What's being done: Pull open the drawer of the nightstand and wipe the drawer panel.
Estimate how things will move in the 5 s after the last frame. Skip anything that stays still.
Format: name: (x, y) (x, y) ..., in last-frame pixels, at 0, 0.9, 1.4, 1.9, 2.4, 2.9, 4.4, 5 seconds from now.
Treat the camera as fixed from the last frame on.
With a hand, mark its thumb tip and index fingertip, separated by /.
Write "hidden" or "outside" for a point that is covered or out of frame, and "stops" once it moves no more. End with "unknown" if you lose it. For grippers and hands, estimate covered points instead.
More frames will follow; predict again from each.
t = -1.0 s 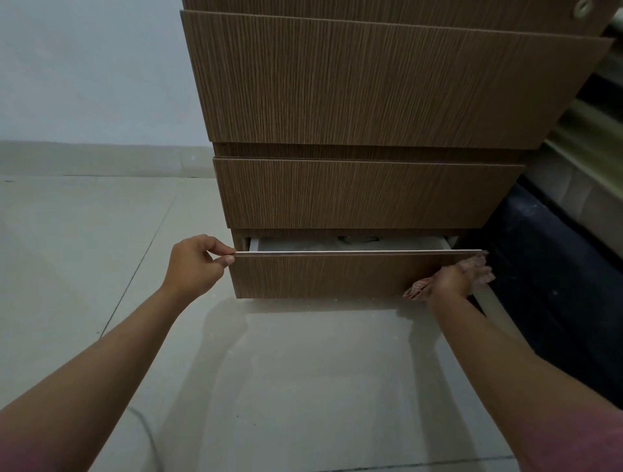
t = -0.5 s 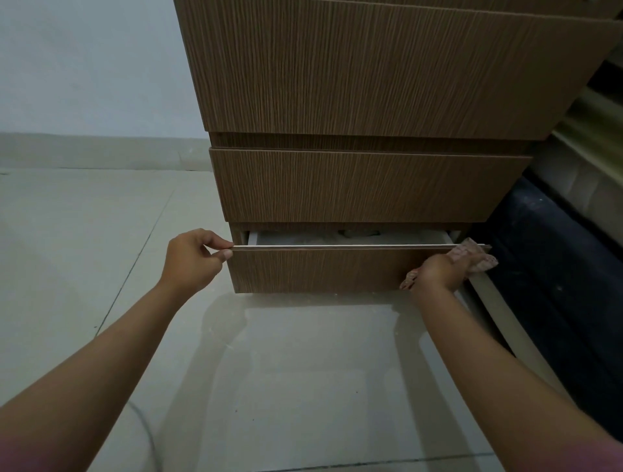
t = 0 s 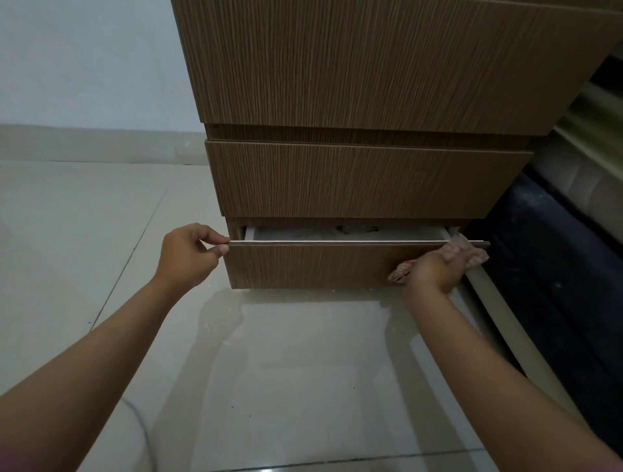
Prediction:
red and white checked cloth: (456, 256) (396, 274) (357, 273) (313, 269) (266, 263) (255, 273) (318, 248) (316, 248)
left hand: (226, 246)/(227, 241) (226, 246)/(228, 242) (223, 246)/(229, 240) (221, 242)/(228, 239) (224, 241)/(229, 237) (225, 242)/(230, 237) (233, 247)/(228, 222) (244, 248)/(228, 221)
right hand: (441, 258)/(472, 251) (375, 271)/(411, 271) (331, 266)/(375, 265) (293, 262)/(331, 257) (243, 263)/(282, 252) (243, 272)/(279, 268) (312, 249)/(346, 240) (311, 254)/(338, 239)

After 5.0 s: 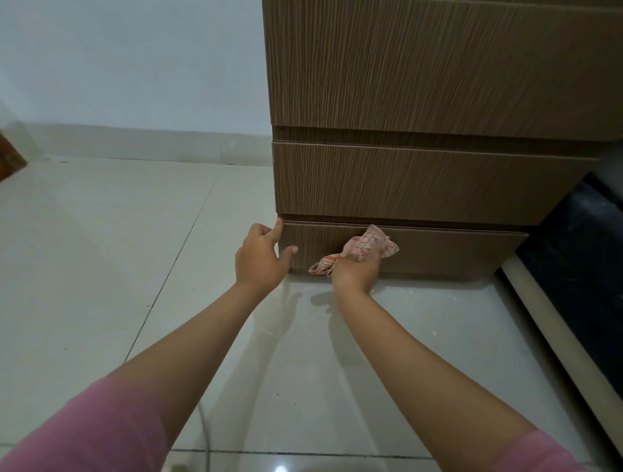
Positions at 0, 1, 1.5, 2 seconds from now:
wood-grain nightstand drawer: (399, 251) (490, 187) hidden hidden
red and white checked cloth: (362, 247) (362, 175) hidden hidden
left hand: (294, 244)/(280, 218) (355, 133)/(359, 147) unknown
right hand: (358, 252)/(384, 240) (398, 160)/(397, 156) unknown

